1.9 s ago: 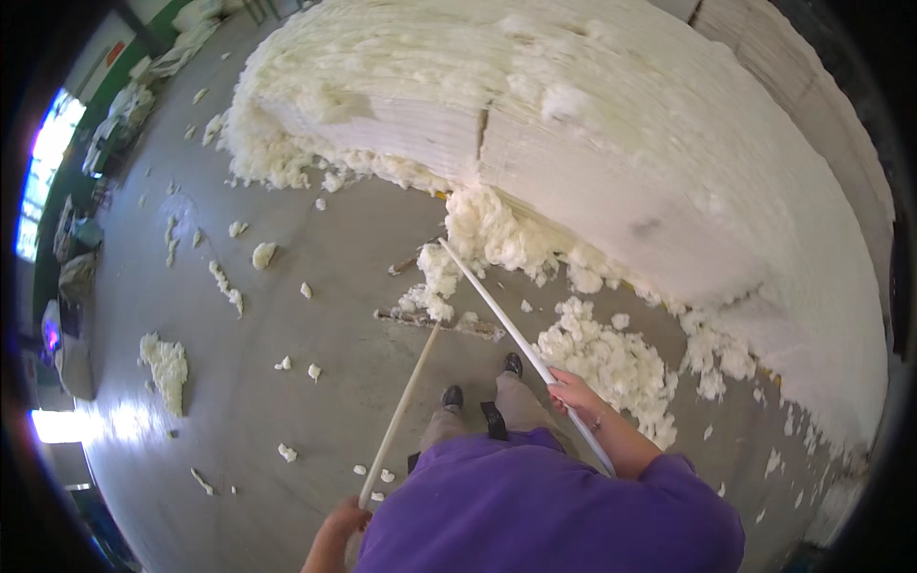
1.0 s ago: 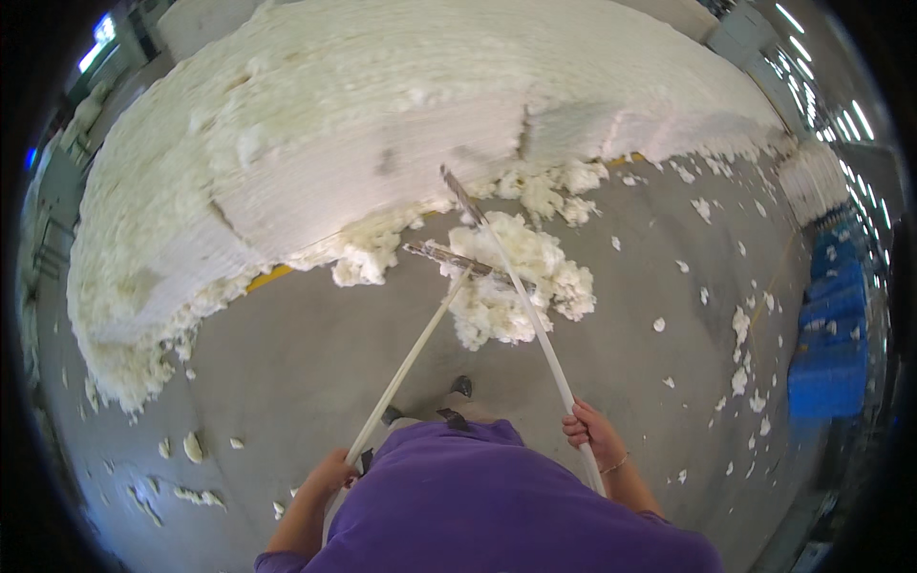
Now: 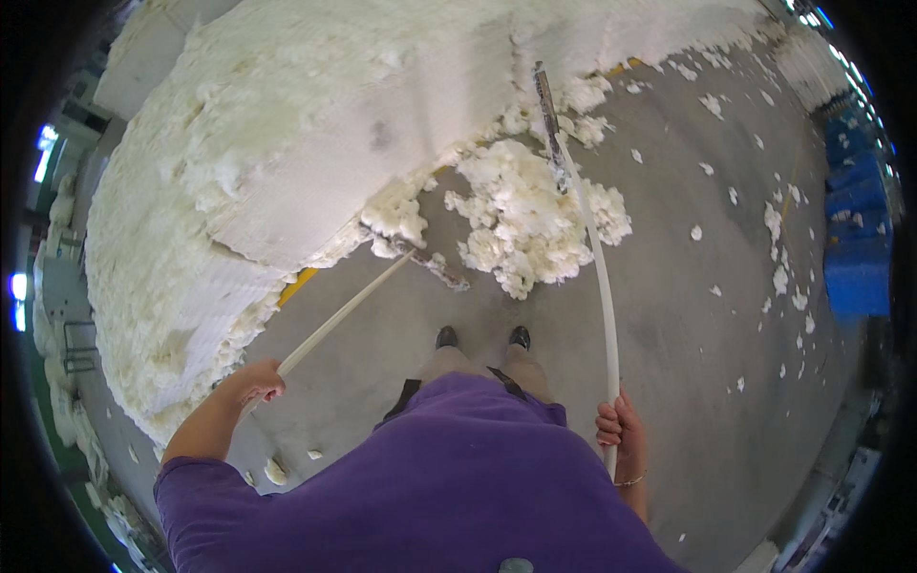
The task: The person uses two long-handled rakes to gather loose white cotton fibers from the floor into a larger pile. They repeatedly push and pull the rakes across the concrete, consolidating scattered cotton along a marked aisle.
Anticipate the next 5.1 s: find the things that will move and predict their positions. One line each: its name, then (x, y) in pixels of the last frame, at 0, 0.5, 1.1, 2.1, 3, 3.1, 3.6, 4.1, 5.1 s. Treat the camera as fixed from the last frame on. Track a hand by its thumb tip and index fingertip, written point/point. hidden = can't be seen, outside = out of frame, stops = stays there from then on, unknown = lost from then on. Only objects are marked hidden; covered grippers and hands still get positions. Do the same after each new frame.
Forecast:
long-handled rake with cream handle: (344, 311) (476, 249) (478, 257) (511, 199) (597, 139) (612, 120) (581, 11) outside (542, 17)
long-handled rake with white handle: (602, 279) (633, 302) (691, 230) (658, 193) (652, 182) (671, 158) (668, 53) outside (723, 194)
large pile of loose white cotton: (527, 215) (571, 181) (618, 147) (626, 116) (662, 121) (675, 101) outside outside hidden
left hand: (281, 393)/(284, 386) (408, 305)/(407, 303) (392, 349)/(391, 340) (467, 269)/(455, 268) (565, 189)/(557, 187) (579, 178)/(569, 174) (559, 79)/(545, 77) (424, 62)/(413, 64) (489, 97)/(474, 91)
right hand: (624, 400)/(614, 381) (614, 419)/(614, 399) (693, 257)/(690, 249) (670, 230)/(668, 223) (649, 248)/(653, 237) (665, 234)/(669, 221) (673, 127)/(680, 112) outside (730, 277)/(728, 265)

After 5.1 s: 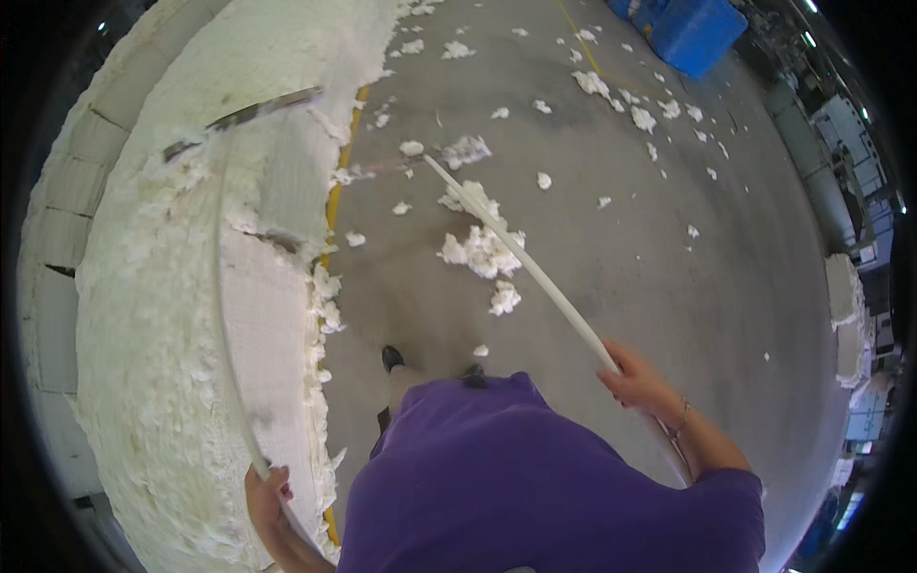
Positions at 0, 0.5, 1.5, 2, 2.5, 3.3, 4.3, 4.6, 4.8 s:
long-handled rake with cream handle: (219, 315) (403, 303) (329, 299) (355, 258) (402, 222) (585, 155) (678, 129) (690, 118) (694, 108)
long-handled rake with white handle: (533, 268) (568, 377) (512, 200) (530, 240) (584, 272) (670, 188) (736, 199) (743, 180) (746, 167)
small clump of white cotton: (481, 244) (481, 244) (441, 129) (452, 146) stops
medium pile of white cotton tufts: hidden hidden hidden hidden hidden (643, 119) (643, 119) (643, 119) (703, 96)
left hand: (283, 472)/(271, 465) (389, 425)/(382, 423) (311, 394)/(305, 390) (326, 342)/(323, 341) (345, 291)/(337, 289) (544, 182)/(538, 181) (663, 135)/(663, 138) (682, 128)/(680, 127) (688, 117)/(686, 117)
right hand: (604, 375)/(596, 345) (618, 469)/(613, 455) (550, 279)/(547, 267) (563, 334)/(564, 323) (582, 346)/(584, 343) (669, 233)/(670, 235) (738, 226)/(738, 230) (748, 204)/(748, 207) (750, 187)/(750, 190)

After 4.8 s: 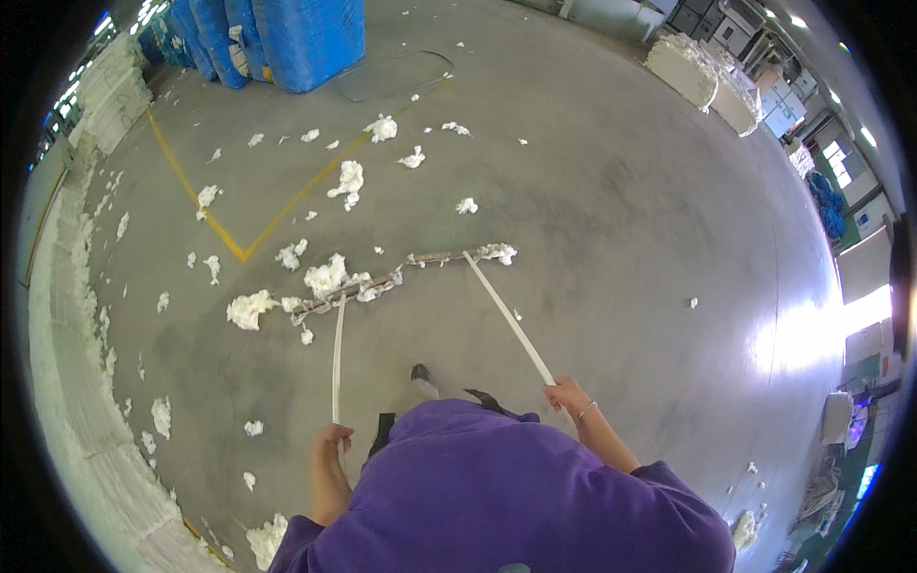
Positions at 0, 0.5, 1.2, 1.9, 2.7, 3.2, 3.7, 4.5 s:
long-handled rake with cream handle: (337, 358) (348, 240) (368, 178) (397, 153) (365, 120) (348, 111) (326, 130) (256, 133)
long-handled rake with white handle: (512, 321) (484, 190) (492, 87) (440, 56) (355, 62) (354, 45) (298, 78) (249, 81)
medium pile of white cotton tufts: (327, 276) (329, 207) (333, 183) (333, 166) (276, 157) (272, 148) (252, 163) (196, 169)
left hand: (348, 433)/(345, 444) (356, 299)/(354, 305) (398, 224)/(396, 228) (461, 158)/(461, 164) (422, 107)/(424, 109) (405, 93)/(406, 94) (377, 104)/(380, 102) (308, 103)/(308, 104)
right hand: (546, 389)/(550, 394) (523, 237)/(527, 241) (535, 101)/(531, 103) (487, 47)/(478, 52) (402, 42)/(393, 49) (395, 22)/(389, 29) (331, 53)/(324, 62) (287, 54)/(281, 62)

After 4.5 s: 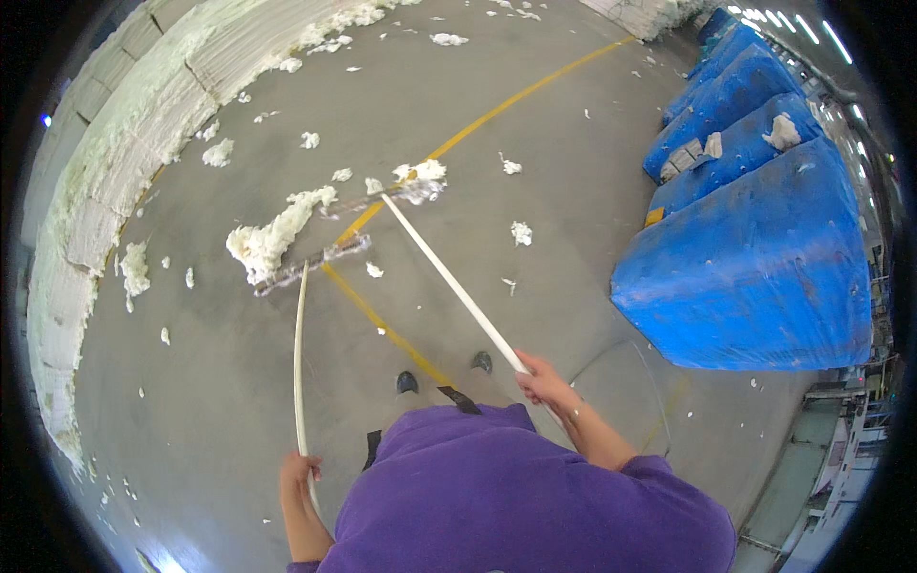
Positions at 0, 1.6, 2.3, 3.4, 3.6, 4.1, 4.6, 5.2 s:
long-handled rake with cream handle: (298, 358) (422, 227) (374, 262) (225, 226) (203, 224) (137, 212) (125, 231) (103, 246)
long-handled rake with white handle: (458, 289) (572, 147) (460, 120) (286, 109) (254, 106) (169, 128) (126, 156) (86, 224)
medium pile of white cotton tufts: (269, 241) (344, 141) (320, 125) (192, 146) (172, 153) (121, 175) (101, 186) (72, 209)
left hand: (318, 460)/(313, 461) (461, 299)/(457, 304) (443, 312)/(442, 319) (259, 248)/(261, 254) (234, 241)/(236, 246) (152, 229)/(151, 232) (137, 235)/(138, 238) (100, 237)/(104, 241)
right hand: (518, 378)/(514, 354) (630, 181)/(620, 177) (527, 125)/(514, 124) (337, 91)/(332, 95) (295, 86)/(295, 89) (191, 117)/(193, 117) (146, 133)/(147, 135) (96, 209)/(96, 213)

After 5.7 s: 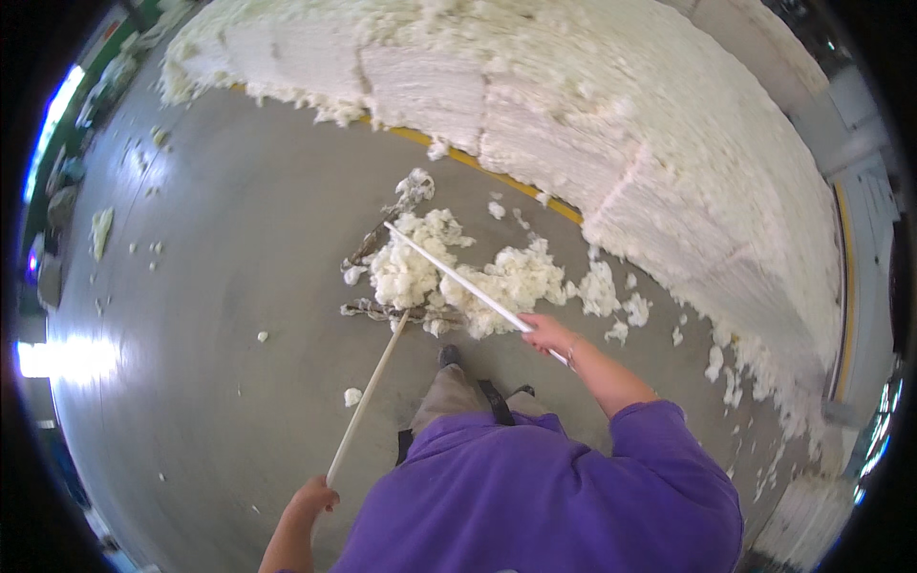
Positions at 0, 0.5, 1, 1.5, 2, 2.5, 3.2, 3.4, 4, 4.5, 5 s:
long-handled rake with cream handle: (367, 394) (467, 375) (581, 395) (590, 404) (627, 393) (644, 393) (729, 277) (738, 213) (614, 239) (595, 351) (621, 396)
long-handled rake with white handle: (470, 286) (605, 378) (676, 439) (698, 424) (648, 442) (629, 455) (764, 375) (820, 324) (804, 334) (715, 452) (657, 486)
medium pile of white cotton tufts: (430, 265) (597, 307) (697, 377) (694, 377) (692, 373) (704, 377) (841, 233) (847, 174) hidden hidden hidden
left hand: (337, 501)/(333, 495) (378, 447)/(375, 440) (492, 432)/(486, 426) (519, 441)/(512, 439) (573, 425)/(563, 422) (584, 423)/(578, 414) (628, 357)/(619, 336) (651, 296)/(639, 288) (492, 378)/(476, 371) (460, 377)/(452, 368) (559, 401)/(551, 391)
right hand: (527, 338)/(517, 319) (608, 464)/(614, 445) (652, 498)/(659, 482) (680, 452)/(682, 441) (618, 490)/(623, 480) (575, 507)/(589, 498) (690, 461)/(711, 451) (793, 368)/(796, 355) (768, 401)/(772, 385) (659, 511)/(664, 501) (611, 525)/(612, 521)

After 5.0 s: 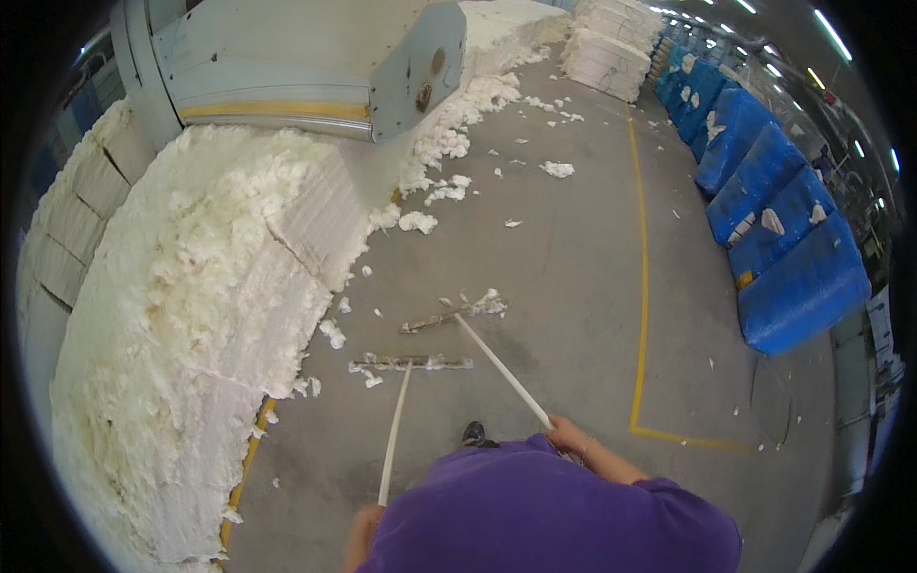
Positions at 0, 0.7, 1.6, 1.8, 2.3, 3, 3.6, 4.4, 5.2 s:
long-handled rake with cream handle: (394, 431) (399, 278) (470, 134) (477, 125) (470, 114) (507, 83) (504, 85) (510, 66) (517, 69)
long-handled rake with white handle: (504, 371) (518, 252) (572, 143) (582, 135) (567, 112) (550, 80) (557, 85) (548, 56) (536, 50)
long heap of loose white cotton: (437, 150) (437, 150) (467, 107) (476, 100) (472, 98) (492, 79) (500, 70) (510, 49) (510, 55)
left hand: (392, 512)/(386, 512) (394, 338)/(390, 341) (461, 163)/(459, 163) (469, 150)/(466, 149) (470, 125)/(468, 124) (502, 96)/(499, 96) (516, 88)/(514, 88) (509, 74)/(508, 75) (520, 64)/(520, 66)
right hand: (545, 430)/(543, 424) (548, 302)/(549, 299) (589, 166)/(589, 169) (599, 152)/(599, 156) (589, 121)/(588, 125) (568, 92)/(567, 95) (581, 92)/(580, 94) (566, 63)/(567, 65) (540, 55)/(539, 56)

